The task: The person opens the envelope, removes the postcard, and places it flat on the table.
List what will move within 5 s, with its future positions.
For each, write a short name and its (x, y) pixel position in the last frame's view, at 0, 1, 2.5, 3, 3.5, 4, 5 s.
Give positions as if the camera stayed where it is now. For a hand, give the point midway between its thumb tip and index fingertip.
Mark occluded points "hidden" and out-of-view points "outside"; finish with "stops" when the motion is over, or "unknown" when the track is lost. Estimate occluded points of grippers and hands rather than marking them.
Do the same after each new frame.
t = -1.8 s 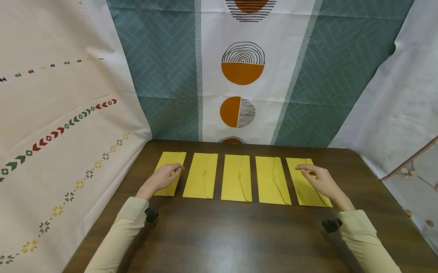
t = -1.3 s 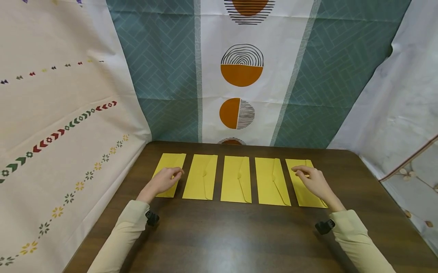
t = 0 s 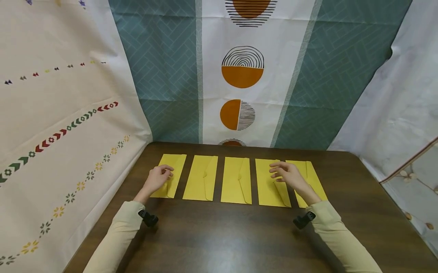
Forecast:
yellow envelope: (169, 175) (169, 175) (167, 173) (169, 168) (191, 171) (212, 173) (231, 177)
left hand: (169, 170) (154, 175) (156, 179) (159, 172) (181, 173) (204, 176) (226, 181)
right hand: (271, 167) (252, 166) (229, 172) (225, 173) (227, 174) (231, 171) (243, 179)

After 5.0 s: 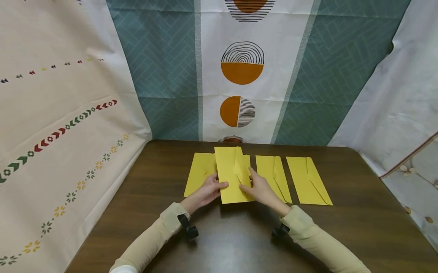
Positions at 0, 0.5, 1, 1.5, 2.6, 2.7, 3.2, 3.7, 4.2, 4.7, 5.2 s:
yellow envelope: (232, 174) (239, 174) (241, 174) (241, 173) (243, 173) (243, 173) (243, 173) (241, 172) (241, 170) stops
right hand: (243, 176) (249, 176) (250, 175) (251, 175) (253, 174) (252, 174) (253, 175) (255, 173) (261, 165) (264, 165) (263, 172)

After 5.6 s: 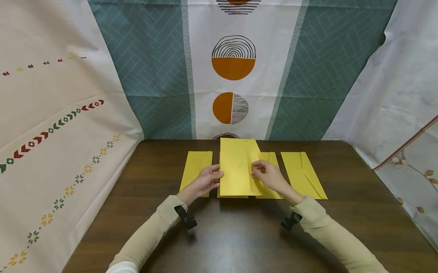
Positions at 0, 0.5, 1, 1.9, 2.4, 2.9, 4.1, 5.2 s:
right hand: (250, 168) (248, 168) (252, 167) (259, 168) (260, 166) (262, 165) (266, 164) (274, 162)

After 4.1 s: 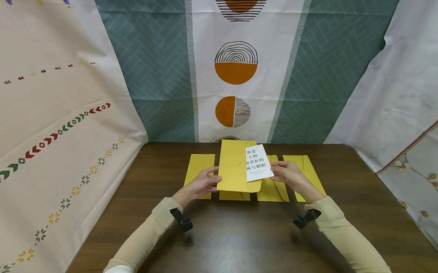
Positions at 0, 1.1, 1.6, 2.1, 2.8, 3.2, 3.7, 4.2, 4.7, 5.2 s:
yellow envelope: (234, 166) (232, 165) (224, 160) (209, 157) (196, 156) (189, 158) (179, 158) (172, 159) (168, 159) (166, 159)
white postcard with printed text: (258, 163) (263, 163) (271, 159) (279, 153) (296, 150) (299, 151) (309, 147) (322, 148) (328, 152) (332, 155)
left hand: (219, 173) (217, 173) (207, 172) (192, 169) (180, 168) (172, 170) (162, 170) (153, 171) (150, 170) (146, 171)
right hand: (268, 167) (276, 165) (284, 161) (292, 157) (309, 155) (316, 155) (325, 155) (336, 156) (341, 160) (344, 163)

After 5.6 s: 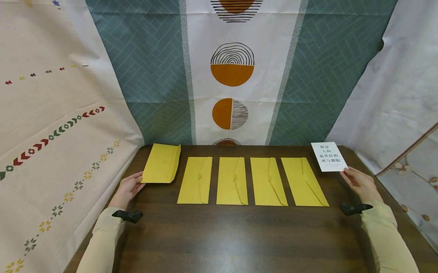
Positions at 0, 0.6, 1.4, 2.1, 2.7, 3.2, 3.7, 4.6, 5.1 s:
yellow envelope: (162, 163) (162, 165) (160, 166) (155, 173) (153, 176) stops
left hand: (141, 175) (141, 177) (138, 181) (131, 189) (129, 191) (129, 191) (133, 184) (165, 164) (179, 171)
right hand: (343, 167) (342, 169) (340, 170) (339, 170) (341, 170) (340, 169) (343, 165) (333, 155) (302, 153)

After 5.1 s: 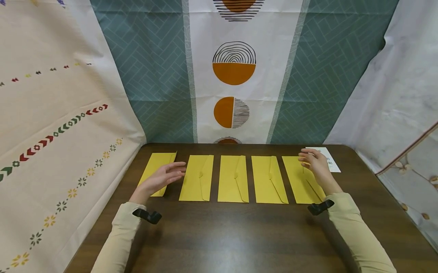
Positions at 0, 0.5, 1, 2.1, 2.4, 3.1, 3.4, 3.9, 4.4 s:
right hand: (302, 151) (277, 157) (257, 164) (217, 174) (210, 176) stops

